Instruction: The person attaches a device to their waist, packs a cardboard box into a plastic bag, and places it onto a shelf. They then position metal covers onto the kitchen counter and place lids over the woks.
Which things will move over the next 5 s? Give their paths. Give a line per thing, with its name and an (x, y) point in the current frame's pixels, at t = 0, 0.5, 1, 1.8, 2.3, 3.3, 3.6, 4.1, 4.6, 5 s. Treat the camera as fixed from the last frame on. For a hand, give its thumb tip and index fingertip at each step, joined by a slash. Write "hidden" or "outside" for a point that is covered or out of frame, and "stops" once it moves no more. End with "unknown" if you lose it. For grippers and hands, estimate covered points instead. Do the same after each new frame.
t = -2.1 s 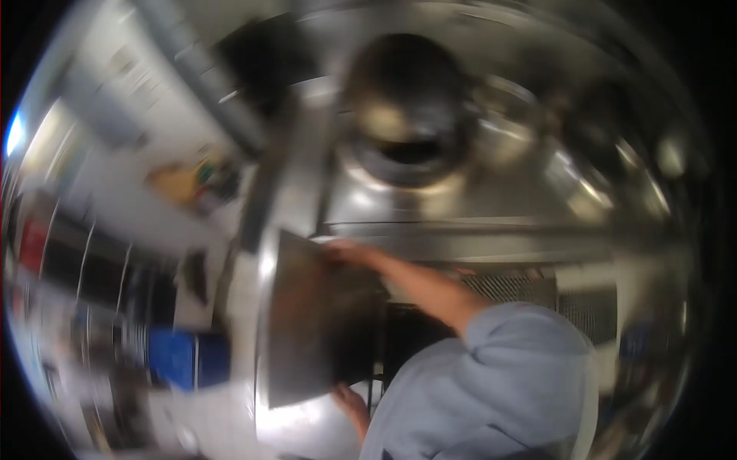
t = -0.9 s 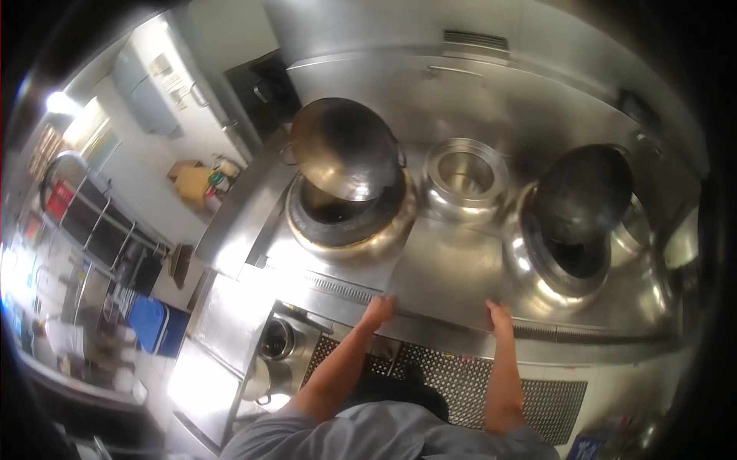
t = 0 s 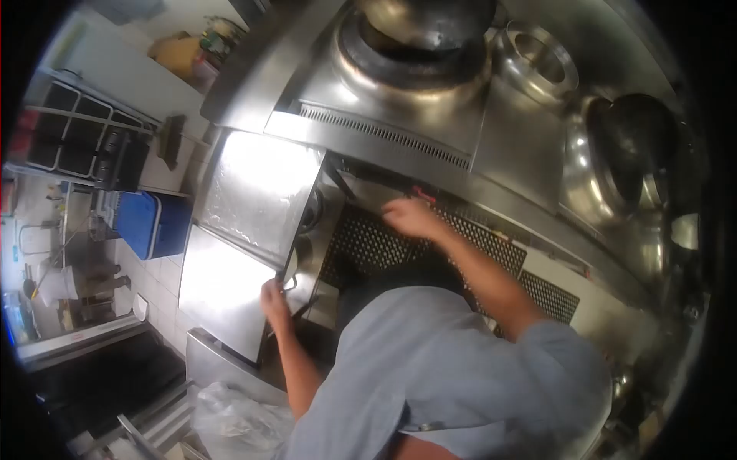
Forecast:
square steel cover: (225, 290) (219, 286) (223, 284) (229, 286) (232, 286) (232, 286) (232, 286) (232, 286) (220, 286) (205, 281)
small translucent bottle: hidden (352, 203) (352, 203) (398, 207) (337, 244) hidden hidden hidden hidden hidden
left hand: (275, 282)/(281, 282) (238, 336)/(226, 340) (235, 339)/(231, 349) (239, 362)/(225, 365) (235, 343)/(229, 347) (235, 344)/(229, 348) (234, 347)/(229, 351) (235, 343)/(231, 348) (235, 337)/(231, 348) (225, 338)/(226, 339)
right hand: (391, 217)/(388, 209) (235, 273)/(244, 259) (258, 270)/(265, 264) (390, 225)/(398, 222) (342, 238)/(342, 240) (307, 235)/(308, 237) (306, 230)/(307, 232) (333, 275)/(337, 274) (246, 275)/(259, 268) (228, 299)/(232, 284)

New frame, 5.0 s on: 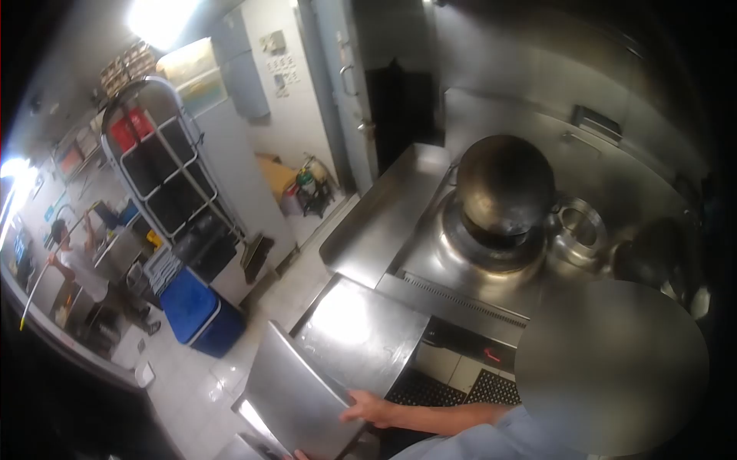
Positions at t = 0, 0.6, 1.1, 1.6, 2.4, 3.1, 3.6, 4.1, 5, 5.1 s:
square steel cover: (294, 397) (551, 377) (641, 390) (668, 369) (669, 338) hidden hidden hidden (665, 342) (665, 342)
left hand: (295, 451)/(291, 452) (491, 397)/(485, 390) (624, 382)/(615, 385) (661, 378)/(653, 383) (610, 418)/(602, 421) outside (545, 298)/(505, 312) unknown
right hand: (343, 415)/(342, 405) (603, 414)/(594, 406) unknown

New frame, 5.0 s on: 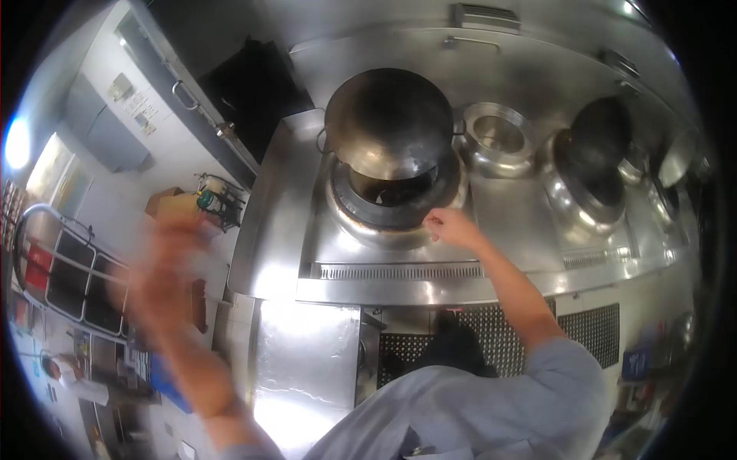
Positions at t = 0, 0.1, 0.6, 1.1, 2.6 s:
bronze-toned steel wok: (388, 123) (388, 123) (388, 123) (392, 107) (569, 152)
left hand: (161, 262)/(157, 228) (316, 258)/(321, 249) (313, 164)/(308, 168) (326, 96)/(328, 109) (633, 176)/(630, 174)
right hand: (429, 224)/(430, 226) (425, 207)/(425, 208) (460, 262)/(457, 265) (526, 307)/(523, 311) (606, 369)/(603, 371)

